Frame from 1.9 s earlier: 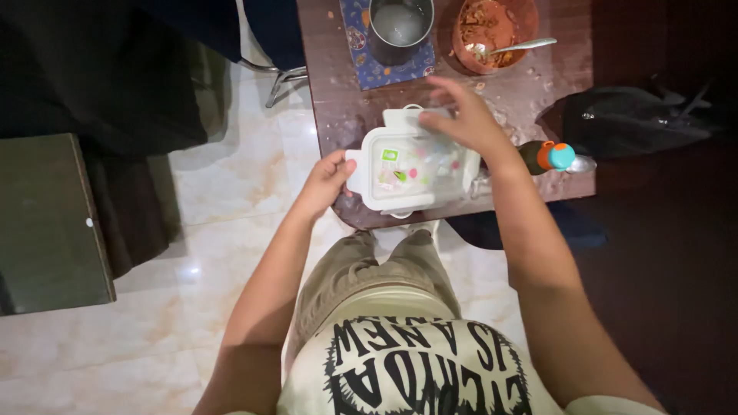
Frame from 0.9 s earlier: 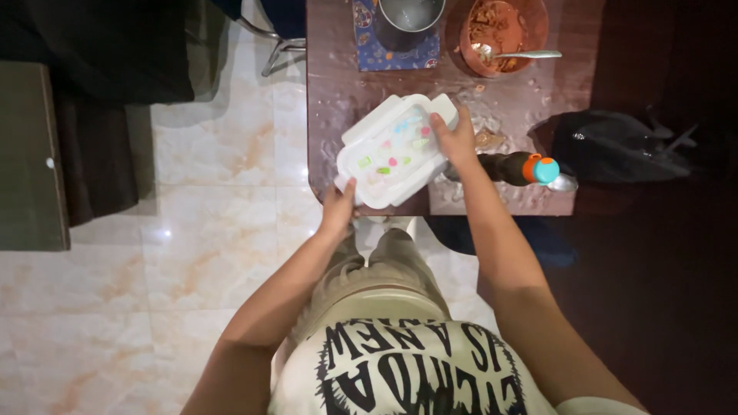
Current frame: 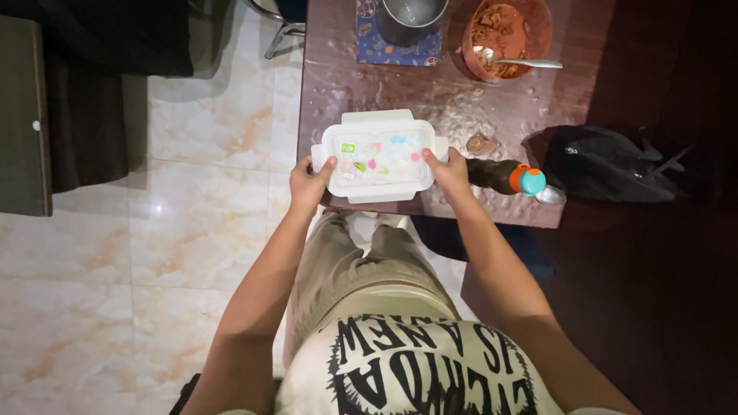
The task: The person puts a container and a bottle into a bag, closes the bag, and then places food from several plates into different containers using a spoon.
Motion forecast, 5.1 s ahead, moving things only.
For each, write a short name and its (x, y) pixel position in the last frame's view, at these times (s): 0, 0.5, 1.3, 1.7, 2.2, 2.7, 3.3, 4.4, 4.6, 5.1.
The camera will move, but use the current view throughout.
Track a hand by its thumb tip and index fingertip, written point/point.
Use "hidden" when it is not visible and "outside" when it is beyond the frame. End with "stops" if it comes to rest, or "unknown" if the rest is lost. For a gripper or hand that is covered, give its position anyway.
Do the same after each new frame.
plastic food container with white patterned lid: (378, 157) (378, 159) (378, 160) (377, 157) (378, 158) (376, 157) (378, 157) (386, 150) (436, 157) (617, 254)
left hand: (332, 158)/(325, 158) (330, 159)/(325, 156) (330, 156)/(332, 153) (343, 146)/(311, 133) (345, 148)/(323, 134) (379, 184)/(342, 125) (367, 177)/(370, 142) (339, 161)/(331, 139) (380, 152)/(369, 106) (645, 155)/(663, 132)
right hand: (425, 151)/(433, 149) (422, 157)/(436, 154) (426, 154)/(431, 151) (420, 142)/(424, 148) (422, 146)/(422, 147) (401, 136)/(422, 114) (368, 124)/(373, 125) (435, 161)/(444, 150) (478, 200)/(478, 172) (647, 311)/(627, 279)

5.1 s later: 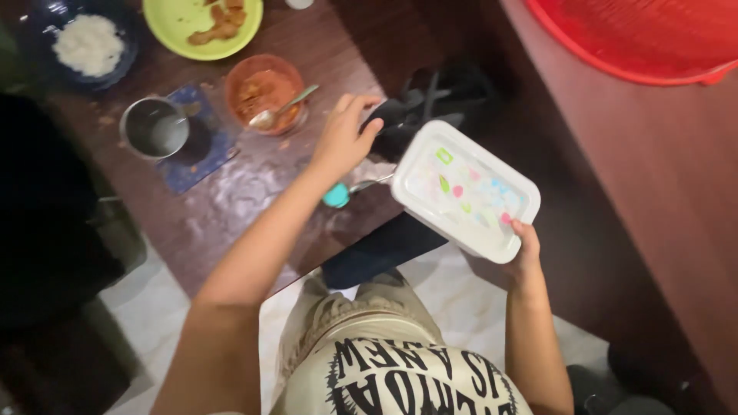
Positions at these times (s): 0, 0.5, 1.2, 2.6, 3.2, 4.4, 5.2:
plastic food container with white patterned lid: (466, 191) (476, 185) (335, 144) (191, 267) (242, 245) (227, 263) (227, 263)
black insulated lunch bag: (429, 106) (417, 81) (224, 271) (220, 253) (262, 238) (244, 245) (255, 248)
left hand: (378, 125)/(376, 100) (378, 56)/(394, 27) (155, 270)/(144, 246) (199, 315)/(189, 294) (232, 254)/(203, 259) (182, 266)/(173, 261) (182, 271)/(189, 271)
right hand: (514, 224)/(495, 202) (528, 210)/(501, 196) (398, 174)/(381, 139) (227, 241)/(236, 197) (281, 205)/(282, 206) (284, 227)/(281, 212) (303, 205)/(324, 168)

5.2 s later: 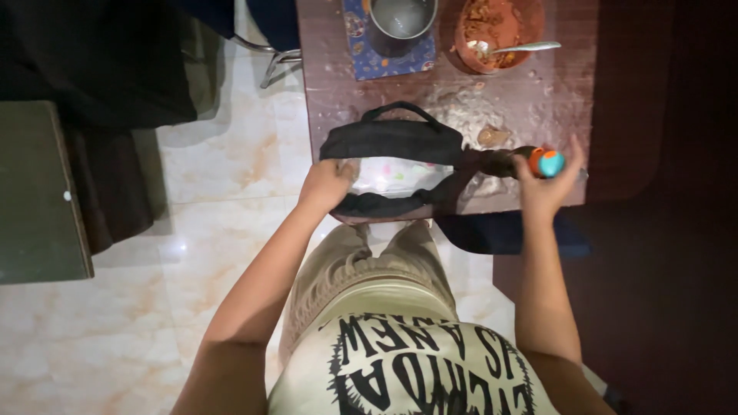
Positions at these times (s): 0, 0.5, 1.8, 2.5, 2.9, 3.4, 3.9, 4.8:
black insulated lunch bag: (390, 167) (386, 166) (375, 166) (385, 159) (375, 157) (366, 160) (376, 159) (378, 151)
dark bottle with orange and teal cap: (521, 163) (503, 169) (329, 175) (329, 189) (330, 183) (341, 172) (337, 169) (366, 165)
left hand: (346, 158)/(343, 160) (323, 178)/(312, 169) (295, 167)/(310, 168) (304, 189)/(309, 176) (303, 186)/(311, 205) (292, 177)/(302, 190) (303, 175)/(311, 187) (317, 157)/(311, 140)
right hand: (514, 158)/(576, 136) (530, 175)/(568, 159) (337, 194)/(352, 159) (340, 221)/(306, 171) (334, 207)/(304, 164) (326, 171)/(315, 162) (326, 186)/(299, 159) (345, 157)/(342, 139)

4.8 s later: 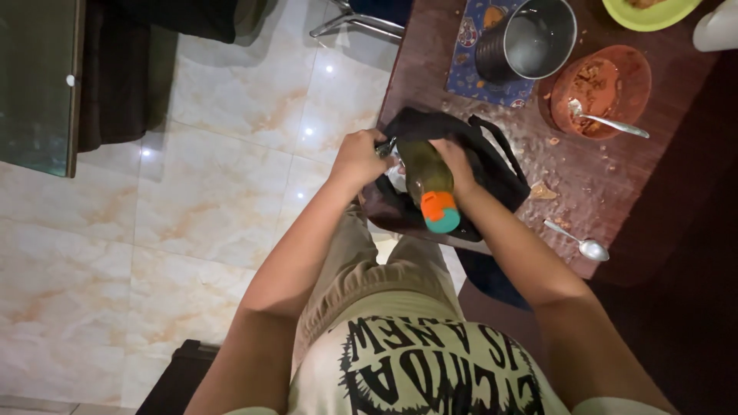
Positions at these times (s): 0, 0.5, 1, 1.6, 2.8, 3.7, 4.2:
black insulated lunch bag: (450, 175) (439, 182) (428, 185) (430, 210) (429, 192) (426, 183) (432, 187)
dark bottle with orange and teal cap: (428, 181) (436, 172) (411, 177) (409, 188) (385, 186) (371, 184) (381, 187)
left hand: (385, 157)/(384, 137) (375, 151)/(371, 144) (363, 158)/(353, 141) (414, 238)/(405, 183) (397, 205)/(380, 172) (384, 202)/(362, 171) (390, 200)/(377, 171)
right hand: (410, 166)/(413, 146) (404, 175)/(423, 140) (397, 179)/(411, 147) (395, 186)/(403, 159) (393, 133)/(397, 133) (386, 142)/(400, 131) (394, 145)/(396, 145)

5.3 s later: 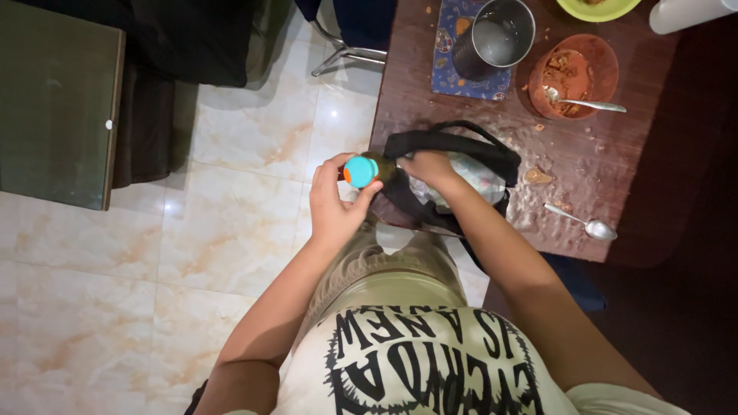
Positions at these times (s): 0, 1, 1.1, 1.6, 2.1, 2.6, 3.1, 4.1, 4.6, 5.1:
black insulated lunch bag: (450, 179) (473, 178) (473, 178) (453, 172) (450, 170) (443, 164) (457, 154) (486, 165) (516, 171) (517, 173)
dark bottle with orange and teal cap: (368, 171) (487, 196) (487, 199) (452, 190) (444, 176) (438, 171) (454, 172) (455, 163) (455, 163) hidden
clean metal spoon: (583, 222) (583, 222) (583, 222) (583, 222) (583, 222) (583, 222) (583, 222) (583, 222) (582, 220) (534, 210)
left hand: (379, 183)/(352, 158) (485, 216)/(482, 151) (437, 167)/(420, 133) (383, 173)/(375, 174) (381, 174)/(376, 169) (374, 164)/(366, 166) (410, 157)/(432, 121) (450, 150)/(463, 116) (480, 131)/(519, 118) (479, 158)/(492, 142)
right hand: (398, 160)/(398, 143) (473, 216)/(507, 185) (482, 215)/(514, 187) (461, 206)/(485, 186) (461, 193)/(487, 183) (457, 186)/(480, 179) (487, 165)/(489, 185) (555, 231)/(580, 212) (553, 216)/(555, 210) (491, 224)/(484, 211)

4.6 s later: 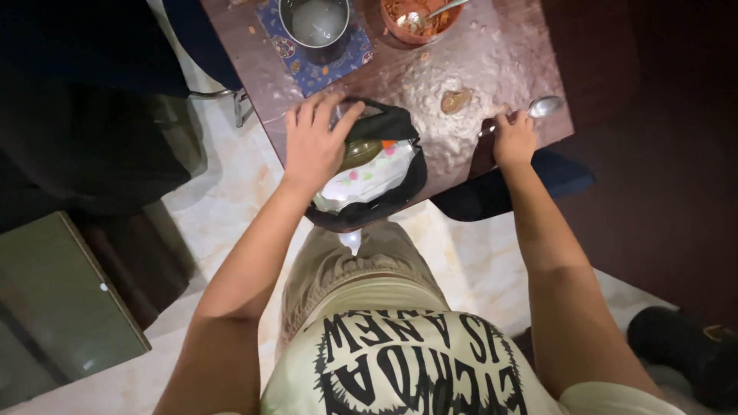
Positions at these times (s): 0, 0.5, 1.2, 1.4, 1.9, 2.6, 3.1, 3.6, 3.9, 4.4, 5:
black insulated lunch bag: (367, 164) (363, 169) (358, 169) (359, 169) (355, 171) (362, 168) (358, 171) (357, 166) (355, 168) (355, 165) (350, 173)
clean metal spoon: (526, 114) (472, 136) (398, 167) (398, 167) hidden hidden hidden hidden hidden hidden hidden
left hand: (339, 131)/(356, 102) (350, 157)/(346, 140) (298, 191)/(306, 185) (299, 191)/(305, 189) (304, 185)/(294, 169) (316, 162)/(306, 146) (359, 184)/(343, 157) (396, 198)/(399, 176) (421, 179)/(419, 178) (420, 173)/(419, 171) (291, 170)/(289, 172)
right hand: (497, 128)/(495, 120) (413, 196)/(398, 190) (441, 135)/(434, 132) (425, 144)/(417, 141) (429, 142)/(428, 149) (412, 160)/(414, 169) (427, 163)/(424, 178) (427, 168)/(423, 178) (434, 172)/(432, 178) (421, 178)/(420, 163) (416, 170)/(417, 164)

